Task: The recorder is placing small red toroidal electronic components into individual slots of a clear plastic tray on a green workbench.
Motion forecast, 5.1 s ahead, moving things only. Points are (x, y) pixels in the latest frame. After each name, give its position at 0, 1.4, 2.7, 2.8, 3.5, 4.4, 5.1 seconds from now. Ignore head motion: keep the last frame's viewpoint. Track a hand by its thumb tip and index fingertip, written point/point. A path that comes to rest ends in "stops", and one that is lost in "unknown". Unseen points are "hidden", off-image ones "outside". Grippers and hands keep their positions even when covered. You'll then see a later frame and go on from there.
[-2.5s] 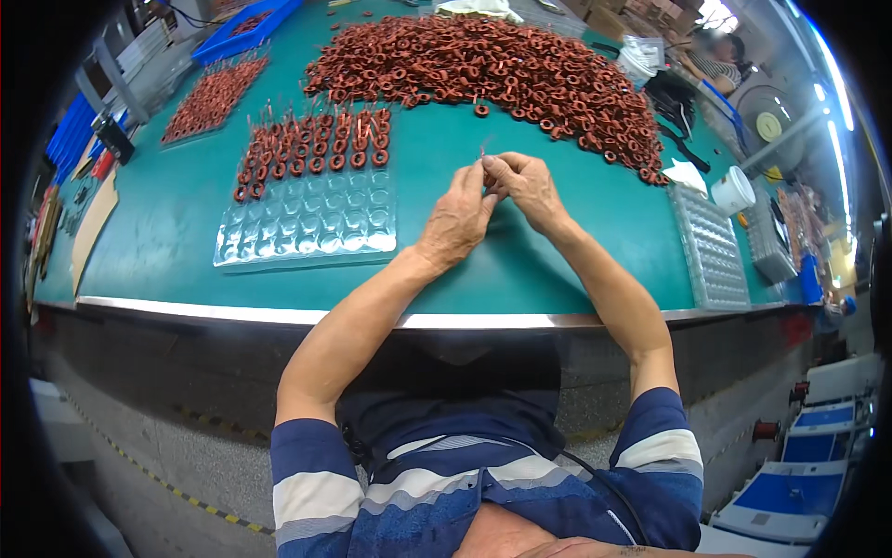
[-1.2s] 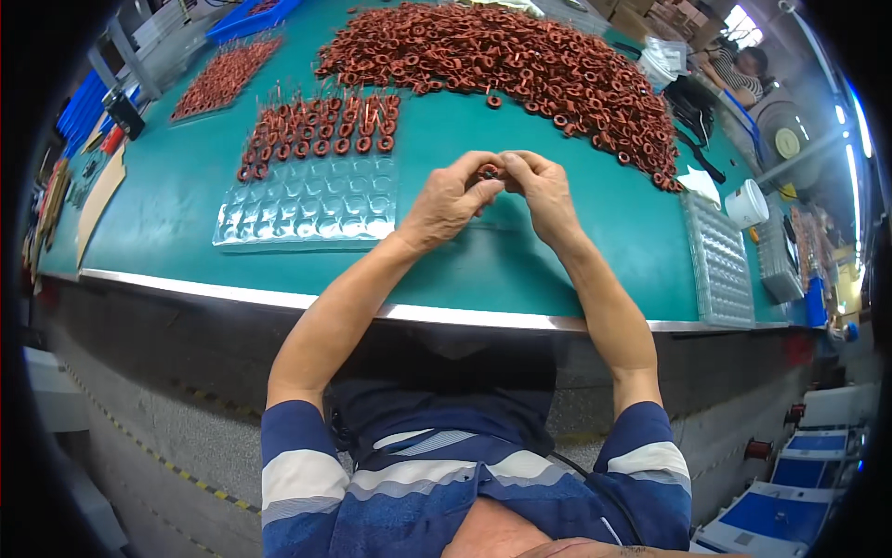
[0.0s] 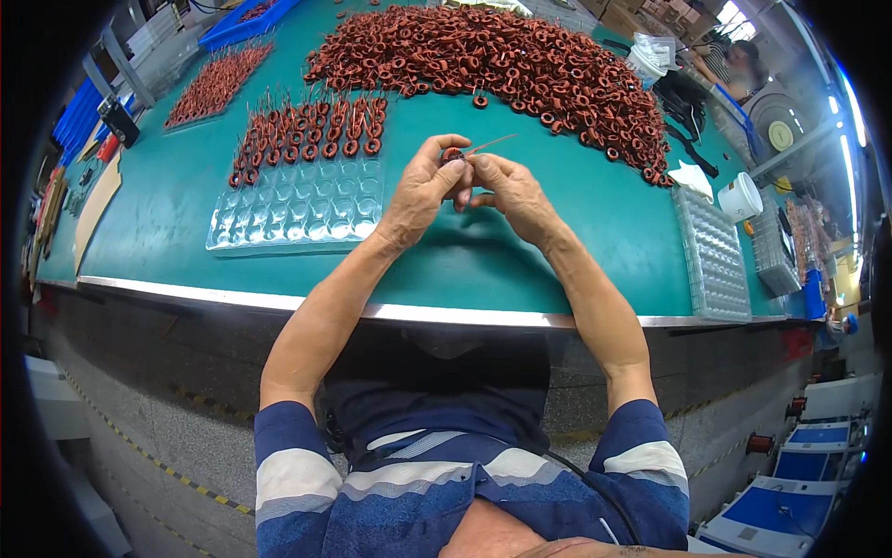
red toroidal coil with wire leads: (453, 158) (455, 167) (456, 171) (457, 172) (463, 170) (463, 165) (471, 176)
left hand: (460, 159)/(467, 147) (464, 162)/(470, 166) (468, 168)/(475, 167) (467, 167)/(475, 168) (462, 166)/(473, 172) (461, 165)/(472, 164) (474, 176)/(481, 182)
right hand: (483, 156)/(463, 174) (492, 152)/(498, 157) (478, 159)/(478, 172) (478, 159)/(477, 170) (504, 144)/(488, 160) (503, 146)/(490, 153) (491, 160)/(486, 160)

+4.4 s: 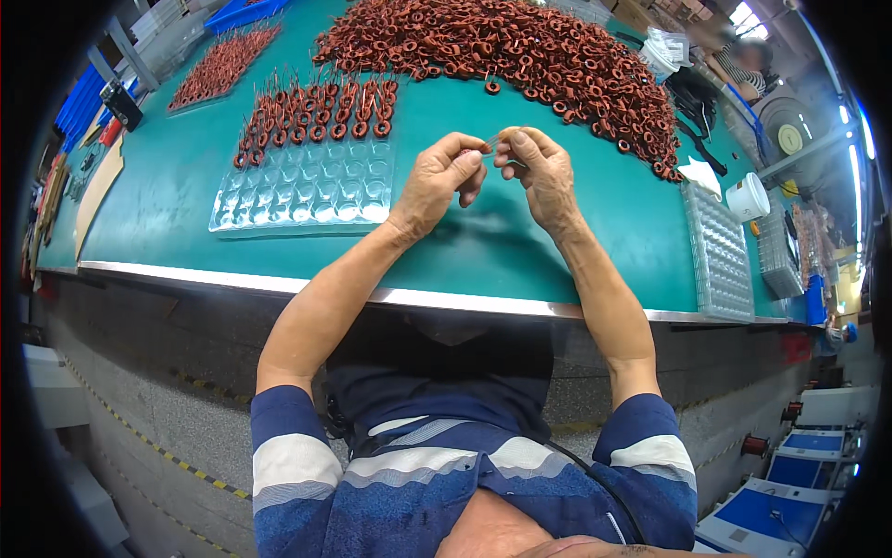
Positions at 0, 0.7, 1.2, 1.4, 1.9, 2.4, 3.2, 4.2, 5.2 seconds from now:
red toroidal coil with wire leads: (475, 151) (483, 162) (481, 158) (489, 168) (491, 177) (484, 172) (274, 153) stops
red toroidal coil with wire leads: (492, 86) (492, 86) (492, 86) (492, 86) (492, 86) (492, 86) hidden (500, 90) (482, 172)
left hand: (474, 151)/(485, 150) (487, 162)/(493, 168) (483, 156)/(494, 163) (490, 172)/(495, 174) (503, 183)/(498, 174) (495, 171)/(494, 172) (507, 175)/(508, 163) (502, 184)/(506, 180) (481, 159)/(495, 165)
right hand: (517, 133)/(503, 140) (504, 147)/(499, 147) (499, 149)/(506, 137) (496, 152)/(500, 141) (514, 162)/(517, 157) (529, 145)/(532, 132) (319, 103)/(321, 103) (496, 102)/(494, 87) (499, 163)/(499, 141)

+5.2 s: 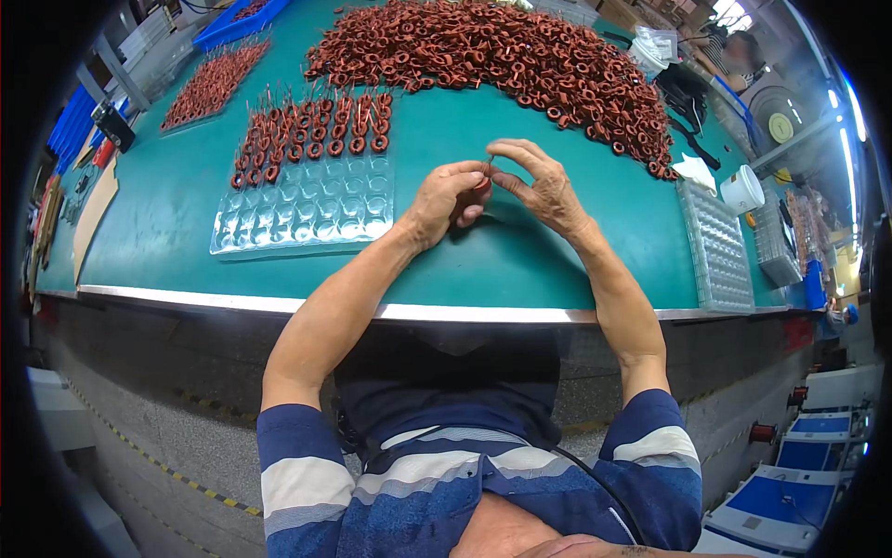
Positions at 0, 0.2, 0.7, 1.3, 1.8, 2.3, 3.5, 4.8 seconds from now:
red toroidal coil with wire leads: (481, 183) (481, 185) (480, 180) (464, 167) (449, 154) (469, 166) stops
left hand: (479, 170)/(493, 175) (482, 169)/(496, 178) (495, 185)/(503, 173) (480, 165)/(485, 165) (463, 153)/(467, 147) (482, 172)/(483, 160) (474, 159)/(484, 165) (470, 159)/(479, 164)
right hand: (497, 173)/(496, 151) (502, 170)/(502, 160) (505, 160)/(498, 166) (509, 155)/(507, 157) (511, 147)/(493, 154) (512, 148)/(497, 164) (512, 152)/(495, 145) (505, 152)/(509, 164)

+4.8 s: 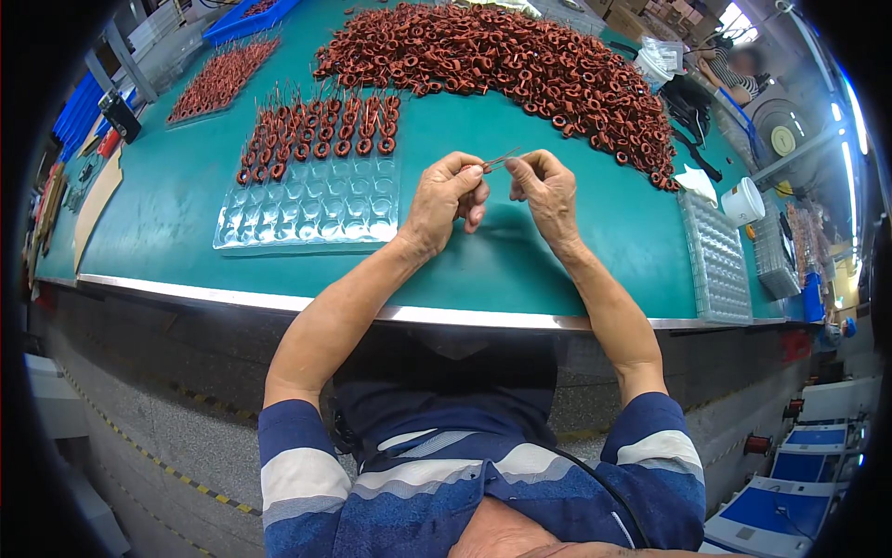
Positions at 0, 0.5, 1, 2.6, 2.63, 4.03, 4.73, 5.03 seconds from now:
red toroidal coil with wire leads: (472, 172) (481, 177) (463, 167) (493, 180) (491, 180) (331, 122) (298, 170) (298, 170)
left hand: (477, 165)/(486, 171) (488, 180)/(483, 163) (485, 182)/(466, 171) (499, 178)/(508, 182) (497, 176)/(507, 181) (486, 164)/(500, 183) (500, 178)/(509, 187) (499, 188)/(507, 192)
right hand: (512, 159)/(514, 172) (502, 166)/(497, 183) (495, 179)/(501, 197) (503, 174)/(507, 178) (502, 173)/(507, 179) (348, 111)/(344, 106) (444, 100)/(433, 85) (485, 103)/(495, 90)

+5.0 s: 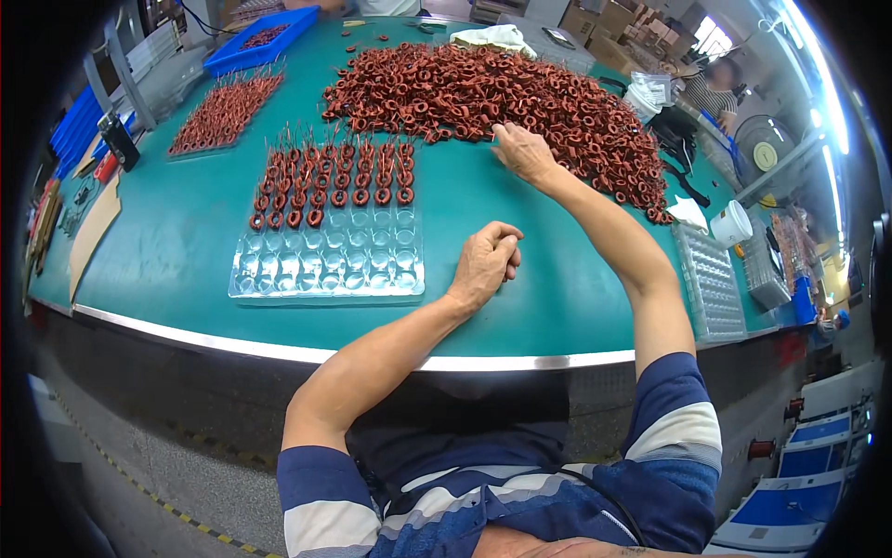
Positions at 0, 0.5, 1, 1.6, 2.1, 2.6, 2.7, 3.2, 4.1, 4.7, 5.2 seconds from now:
red toroidal coil with wire leads: hidden (525, 140) (510, 224) (509, 235) (493, 226) (481, 214) (489, 216) (492, 231) (497, 230) (510, 224) (505, 226)
left hand: (515, 236)/(521, 239) (509, 234)/(516, 231) (515, 226)/(515, 216) (523, 240)/(522, 226) (507, 226)/(508, 223) (495, 214)/(496, 208) (502, 220)/(504, 212) (502, 226)/(502, 232) (501, 226)/(496, 218) (515, 227)/(513, 223) (505, 220)/(513, 224)
right hand: (492, 148)/(501, 135) (526, 136)/(518, 132) (533, 209)/(523, 204) (527, 215)/(523, 215) (529, 217)/(526, 218) (530, 211)/(515, 214) (517, 218)/(503, 227) (528, 205)/(517, 221) (516, 216)/(510, 235) (529, 219)/(529, 234) (516, 219)/(508, 219)

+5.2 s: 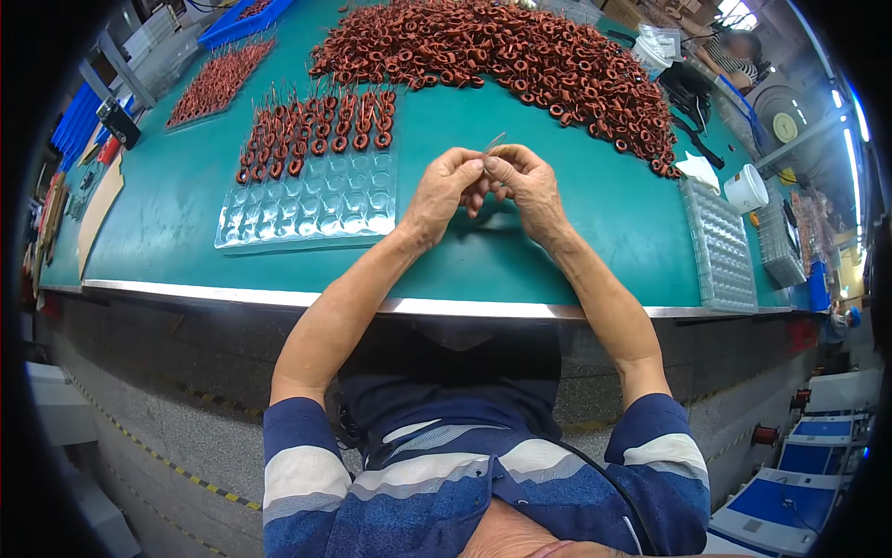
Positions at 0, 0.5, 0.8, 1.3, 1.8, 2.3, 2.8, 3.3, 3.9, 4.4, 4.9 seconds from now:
red toroidal coil with wire leads: (479, 165) (476, 170) (475, 170) (485, 177) (313, 152) (315, 164) stops
red toroidal coil with wire leads: hidden hidden hidden hidden hidden hidden (485, 84) (495, 170) (483, 178) (491, 170) (471, 165)
left hand: (480, 159)/(491, 164) (476, 164)/(483, 173) (484, 168)/(486, 169) (493, 170)/(485, 165) (505, 183)/(508, 176) (509, 195)/(512, 190) (507, 198)/(512, 195) (493, 162)/(499, 157) (492, 172)/(502, 181) (490, 162)/(501, 172) (483, 168)/(488, 158)
right hand: (492, 158)/(487, 160) (493, 157)/(489, 160) (526, 141)/(513, 154) (505, 153)/(504, 152) (324, 133)/(326, 134) (447, 77)/(458, 61) (491, 87)/(486, 79) (506, 151)/(500, 149) (505, 169)/(508, 164) (517, 155)/(506, 162) (507, 159)/(497, 174)

